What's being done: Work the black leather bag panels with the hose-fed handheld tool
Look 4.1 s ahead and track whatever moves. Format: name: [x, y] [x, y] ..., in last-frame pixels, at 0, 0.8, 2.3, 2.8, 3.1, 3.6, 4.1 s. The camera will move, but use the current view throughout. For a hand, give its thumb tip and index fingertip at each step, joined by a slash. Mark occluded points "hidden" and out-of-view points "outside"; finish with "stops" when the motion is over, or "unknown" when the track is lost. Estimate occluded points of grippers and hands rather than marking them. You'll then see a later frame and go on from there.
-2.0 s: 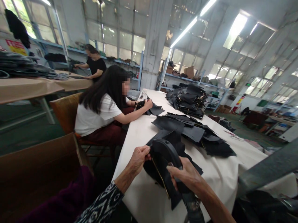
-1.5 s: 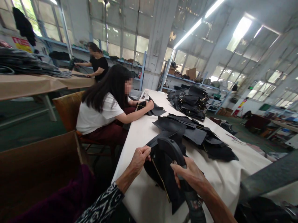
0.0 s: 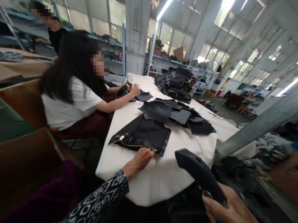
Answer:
black leather bag panel with gold zipper: [143, 135] [144, 134] [149, 131] [154, 131] [156, 133] [161, 136] [160, 136]
left hand: [150, 153]/[154, 153] [149, 156]/[156, 152] [123, 136]/[124, 138] [134, 133]/[132, 132] unknown

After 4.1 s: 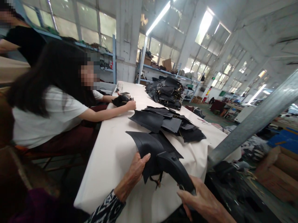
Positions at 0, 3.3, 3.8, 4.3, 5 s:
black hose-fed handheld tool: [177, 171] hidden hidden [141, 186] [147, 171]
black leather bag panel with gold zipper: hidden [143, 142] [136, 159] [139, 156] [139, 166]
left hand: [152, 153]/[150, 150] [122, 156]/[127, 154] [96, 160]/[97, 162] [109, 172]/[111, 175] [107, 153]/[110, 151]

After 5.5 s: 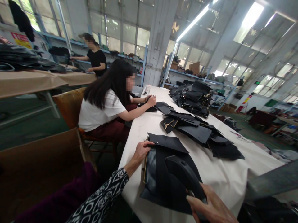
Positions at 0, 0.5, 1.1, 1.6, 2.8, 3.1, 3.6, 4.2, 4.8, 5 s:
black hose-fed handheld tool: [185, 174] [189, 179] [196, 188] [203, 181] [240, 210] [234, 215] [204, 190] [211, 176] [206, 167] [201, 179]
black leather bag panel with gold zipper: [168, 172] [171, 173] [173, 194] [169, 196] [158, 154] [156, 157] [156, 154] [155, 155] [156, 155] [159, 155]
left hand: [151, 148]/[154, 144] [160, 152]/[158, 140] [168, 163]/[163, 147] [165, 158]/[159, 149] [170, 176]/[180, 174] [170, 187]/[177, 180] [174, 178]/[175, 181] [173, 175]/[174, 179] [171, 173]/[173, 176] [157, 151]/[152, 146]

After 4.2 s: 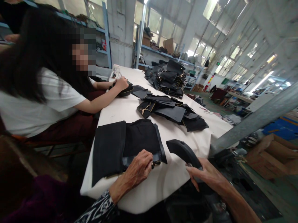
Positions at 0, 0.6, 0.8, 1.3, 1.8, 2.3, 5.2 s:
black hose-fed handheld tool: [186, 153] [181, 145] [178, 157] [160, 165] [136, 176] [137, 155] hidden
black leather bag panel with gold zipper: [129, 146] [130, 147] [134, 145] [138, 141] [140, 140] [139, 138] [126, 120]
left hand: [152, 161]/[153, 165] [149, 161]/[151, 162] [132, 142]/[126, 138] [118, 136]/[118, 136] [114, 140]/[117, 135] [114, 141]/[117, 143] [150, 130]/[152, 130]
right hand: [186, 167]/[190, 173] [180, 153]/[183, 159] [177, 169]/[183, 175] unknown

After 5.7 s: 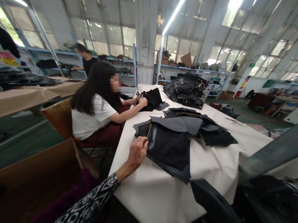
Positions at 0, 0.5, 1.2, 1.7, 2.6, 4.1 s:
black hose-fed handheld tool: hidden [183, 187] [170, 179] [191, 178] [181, 149] hidden
black leather bag panel with gold zipper: [170, 146] [169, 147] [170, 149] [170, 163] [169, 168] [148, 127]
left hand: [148, 144]/[149, 144] [152, 157]/[152, 161] [152, 168]/[153, 174] [152, 140]/[152, 142] [160, 144]/[156, 150] [154, 152]/[159, 149]

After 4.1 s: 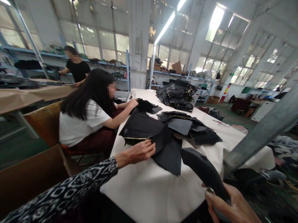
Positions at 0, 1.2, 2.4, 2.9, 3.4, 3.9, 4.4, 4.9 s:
black hose-fed handheld tool: hidden [183, 179] [176, 172] [171, 168] [166, 163] [155, 156] [146, 150] [153, 146]
black leather bag panel with gold zipper: [143, 128] [156, 141] [155, 141] [155, 142] [154, 141] [154, 139] [155, 138] [152, 141]
left hand: [150, 150]/[155, 148] [158, 158]/[158, 160] [157, 158]/[157, 161] [137, 142]/[135, 139] [135, 144]/[138, 142] [131, 138]/[129, 145] [130, 137]/[129, 144] [136, 144]/[135, 153]

